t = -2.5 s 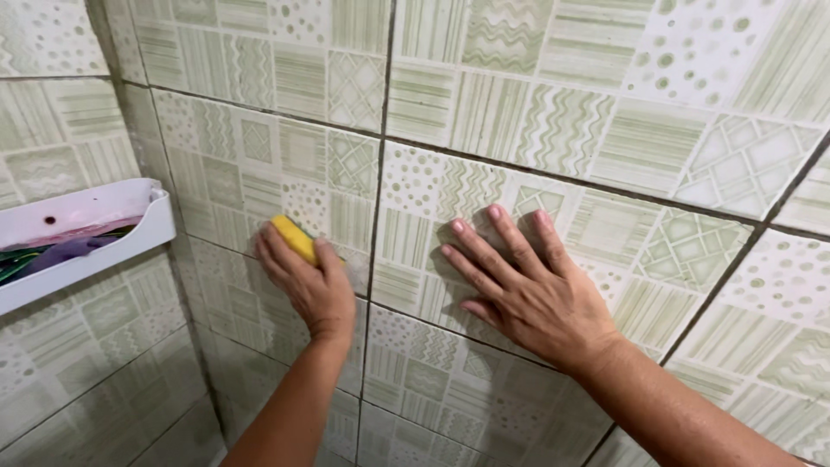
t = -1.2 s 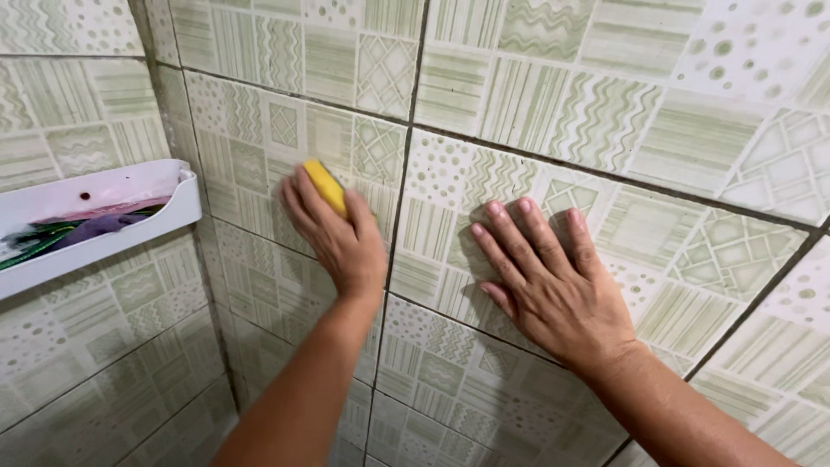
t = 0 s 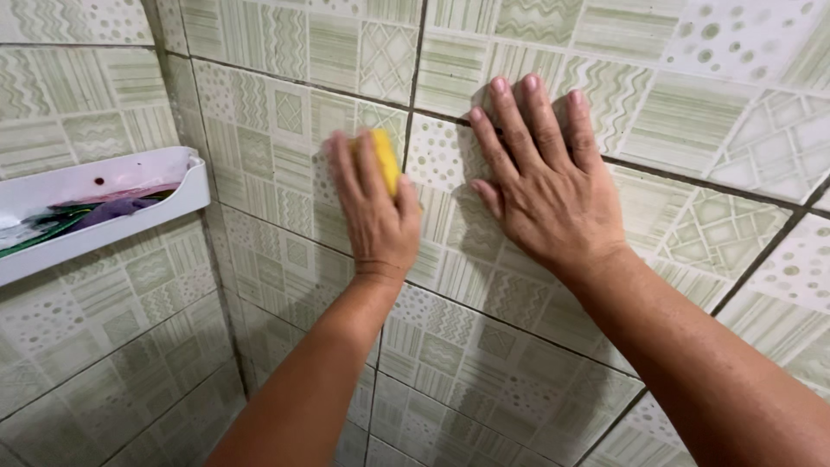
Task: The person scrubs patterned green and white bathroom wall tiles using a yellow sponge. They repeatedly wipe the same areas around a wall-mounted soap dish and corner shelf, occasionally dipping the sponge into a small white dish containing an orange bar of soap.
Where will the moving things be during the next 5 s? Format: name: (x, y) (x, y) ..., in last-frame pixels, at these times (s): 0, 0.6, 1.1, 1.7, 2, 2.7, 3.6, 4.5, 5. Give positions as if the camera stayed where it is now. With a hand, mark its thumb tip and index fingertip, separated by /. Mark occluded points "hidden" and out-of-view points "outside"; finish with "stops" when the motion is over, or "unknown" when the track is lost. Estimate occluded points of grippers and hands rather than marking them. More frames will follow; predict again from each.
yellow sponge: (379, 162) (376, 109) (359, 146) (327, 126) (479, 37) (315, 122) (334, 186) (342, 192) (314, 202)
left hand: (403, 175)/(362, 125) (403, 126)/(357, 74) (385, 159)/(340, 112) (357, 135)/(305, 92) (493, 64)/outside (337, 130)/(288, 93) (358, 193)/(312, 162) (366, 199)/(322, 164) (332, 204)/(288, 174)
right hand: (471, 186)/(473, 108) (455, 241)/(425, 170) (455, 262)/(413, 198) (443, 256)/(398, 194) (456, 258)/(421, 201) (449, 252)/(401, 191) (417, 238)/(397, 179) (410, 247)/(402, 186) (404, 261)/(387, 200)

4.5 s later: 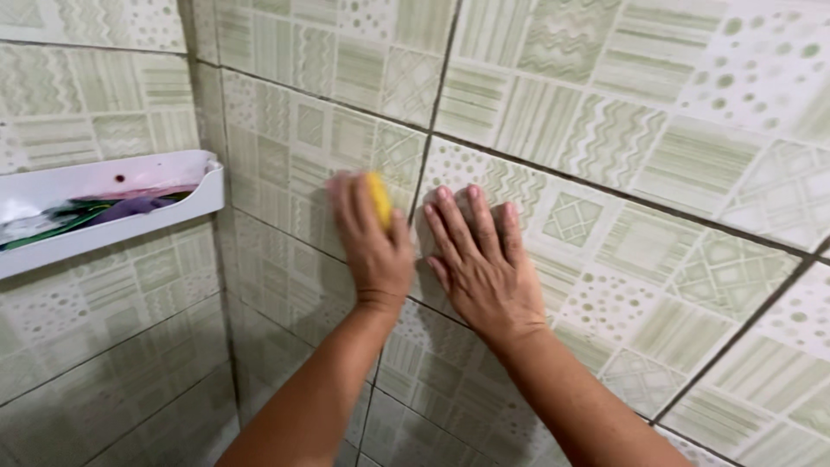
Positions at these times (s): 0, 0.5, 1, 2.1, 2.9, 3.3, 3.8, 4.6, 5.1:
yellow sponge: (373, 202) (346, 209) (333, 170) (387, 239) (498, 258) (499, 248) (499, 255) (544, 278) (562, 308)
left hand: (395, 211)/(359, 175) (362, 213)/(327, 180) (351, 177)/(314, 146) (405, 248)/(378, 210) (449, 218)/(443, 166) (453, 222)/(441, 173) (459, 217)/(452, 170) (468, 224)/(463, 176) (468, 226)/(462, 177)
right hand: (432, 260)/(432, 202) (424, 273)/(416, 214) (425, 275)/(416, 216) (428, 269)/(430, 212) (499, 302)/(483, 257) (482, 285)/(479, 239) (497, 298)/(483, 253) (522, 308)/(527, 269) (536, 326)/(543, 293)

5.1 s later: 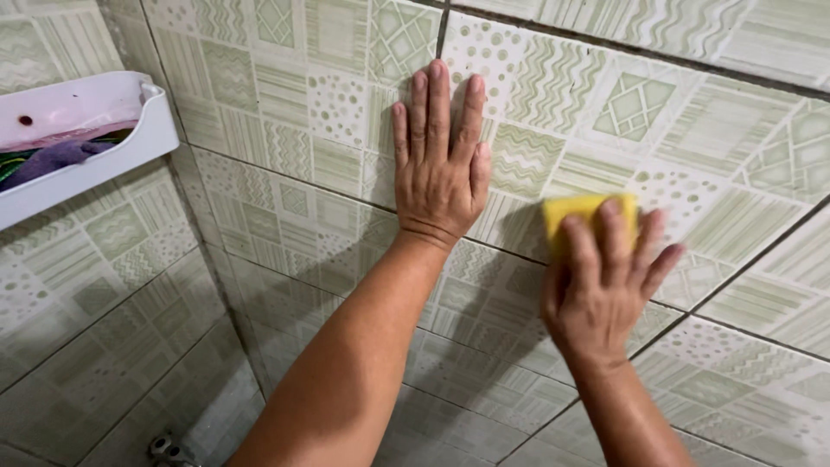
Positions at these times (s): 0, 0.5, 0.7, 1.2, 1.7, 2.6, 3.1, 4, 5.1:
yellow sponge: (590, 226) (579, 260) (594, 216) (516, 123) (487, 92) (598, 131) (508, 191) (618, 131) (406, 39)
left hand: (480, 142)/(473, 78) (479, 142)/(470, 79) (477, 141)/(467, 79) (467, 166)/(440, 114) (465, 169)/(426, 117) (457, 173)/(426, 118) (455, 176)/(424, 122) (455, 178)/(424, 124) (448, 179)/(419, 127)
right hand: (558, 248)/(570, 211) (552, 272)/(556, 243) (562, 237)/(571, 209) (493, 170)/(490, 124) (469, 156)/(464, 97) (569, 170)/(574, 106) (523, 239)/(490, 199) (587, 176)/(593, 118) (437, 89)/(385, 50)

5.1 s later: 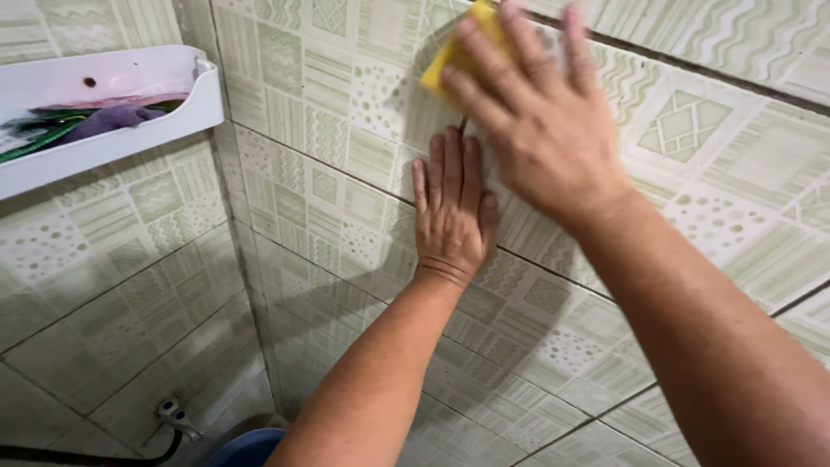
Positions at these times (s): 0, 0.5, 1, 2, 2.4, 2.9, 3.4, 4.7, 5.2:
yellow sponge: (469, 54) (515, 47) (576, 45) (524, 118) (573, 169) (580, 146) (435, 101) (439, 122) (458, 114)
left hand: (490, 190)/(467, 138) (485, 188)/(469, 133) (500, 113)/(470, 55) (487, 126)/(465, 72) (478, 140)/(456, 83) (478, 144)/(453, 88) (460, 136)/(404, 93) (446, 134)/(389, 101) (439, 138)/(391, 102)
right hand: (493, 104)/(448, 63) (519, 104)/(481, 54) (553, 104)/(552, 58) (528, 154)/(519, 104) (551, 193)/(554, 151) (552, 178)/(559, 127) (457, 124)/(423, 68) (468, 162)/(418, 109) (489, 155)/(443, 108)

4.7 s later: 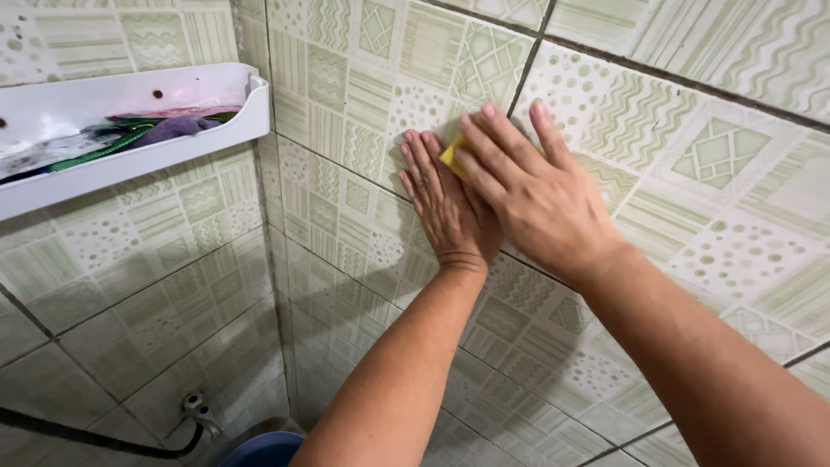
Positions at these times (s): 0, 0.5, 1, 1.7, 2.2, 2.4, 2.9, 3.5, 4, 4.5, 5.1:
yellow sponge: (469, 156) (489, 149) (526, 130) (548, 183) (637, 150) (619, 148) (614, 180) (592, 236) (597, 204) (596, 101) (596, 117)
left hand: (475, 167)/(422, 133) (468, 170)/(424, 134) (467, 172)/(426, 134) (468, 173)/(427, 132) (537, 164)/(504, 106) (570, 162)/(563, 94) (581, 232)/(560, 105) (541, 236)/(565, 114) (537, 239)/(562, 117) (537, 240)/(526, 129) (637, 173)/(593, 88)
right hand: (496, 195)/(450, 143) (518, 189)/(474, 143) (560, 179)/(500, 133) (590, 221)/(534, 183) (637, 195)/(609, 146) (638, 194)/(615, 151) (625, 227)/(595, 182) (620, 289)/(576, 238) (619, 239)/(586, 196) (581, 156)/(572, 96) (617, 140)/(625, 74)

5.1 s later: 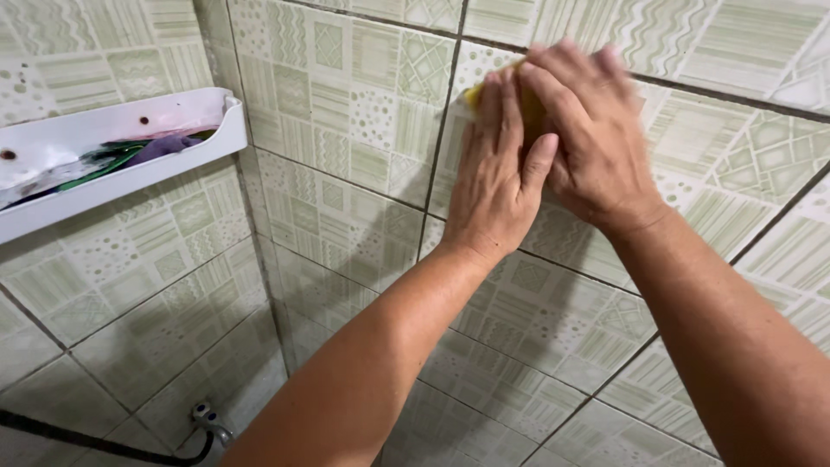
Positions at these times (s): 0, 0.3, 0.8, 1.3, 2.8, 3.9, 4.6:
yellow sponge: (511, 99) (432, 122) (387, 103) (364, 115) (398, 147) (353, 132) (402, 188)
left hand: (552, 143)/(507, 74) (484, 139)/(418, 89) (437, 120)/(374, 72) (410, 122)/(337, 93) (438, 167)/(387, 124) (397, 138)/(345, 106) (440, 202)/(405, 161)
right hand: (530, 116)/(530, 58) (503, 178)/(486, 102) (514, 196)/(477, 137) (507, 199)/(471, 137) (481, 221)/(474, 151) (476, 219)/(471, 149) (473, 218)/(470, 147)

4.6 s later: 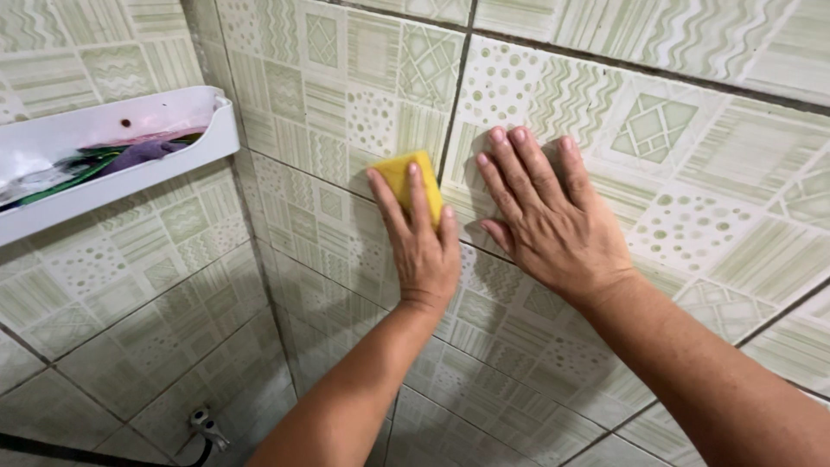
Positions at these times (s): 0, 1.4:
yellow sponge: (407, 189) (410, 173)

